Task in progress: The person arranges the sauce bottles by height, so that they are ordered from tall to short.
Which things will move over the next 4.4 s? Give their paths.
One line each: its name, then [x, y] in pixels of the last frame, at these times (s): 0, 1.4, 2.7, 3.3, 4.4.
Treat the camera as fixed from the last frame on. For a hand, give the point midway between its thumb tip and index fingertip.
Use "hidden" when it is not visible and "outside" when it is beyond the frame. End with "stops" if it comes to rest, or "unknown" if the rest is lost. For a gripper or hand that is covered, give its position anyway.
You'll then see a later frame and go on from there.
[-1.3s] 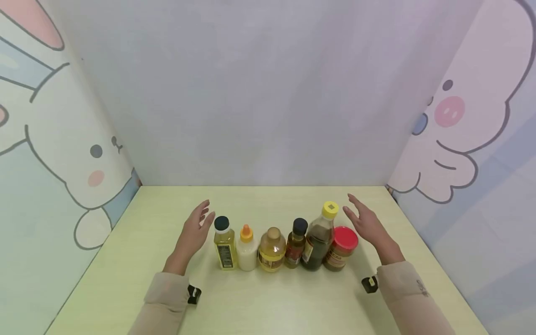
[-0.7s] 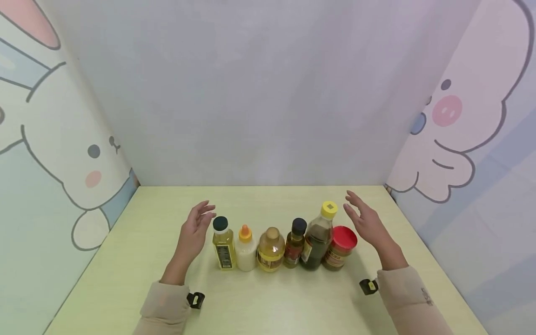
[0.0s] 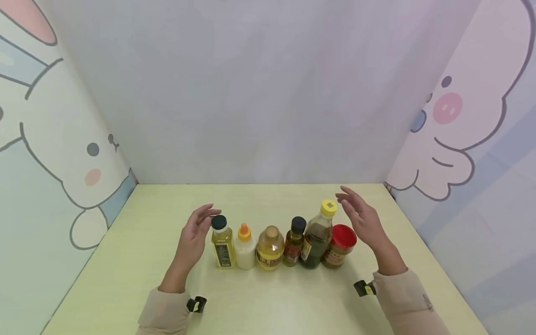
tall dark sauce bottle with yellow cap: [317, 236] [317, 237] [317, 226] [308, 211] [284, 196]
left hand: [209, 214] [219, 223] stops
right hand: [343, 196] [325, 210] [323, 191] [313, 177] [285, 159]

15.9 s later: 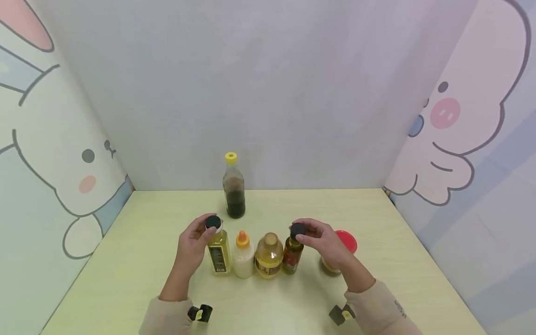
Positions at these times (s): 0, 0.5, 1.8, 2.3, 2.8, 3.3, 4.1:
square yellow oil bottle with dark green cap: [219, 247] [218, 242] [238, 218] [248, 213] [253, 207] [254, 200] [253, 195]
left hand: [213, 224] [214, 218] [236, 196] [248, 189] [254, 182] [256, 176] [254, 171]

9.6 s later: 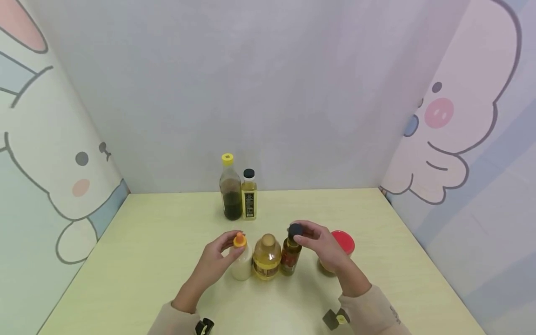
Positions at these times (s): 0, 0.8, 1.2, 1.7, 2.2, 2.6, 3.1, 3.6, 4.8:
small red-labeled bottle with black cap: [291, 250] [291, 251] [291, 250] [292, 250] [292, 246] [289, 238] [286, 229] [280, 216] [269, 201]
right hand: [292, 235] [293, 235] [293, 235] [294, 232] [295, 224] [292, 215] [289, 206] [282, 193] [269, 178]

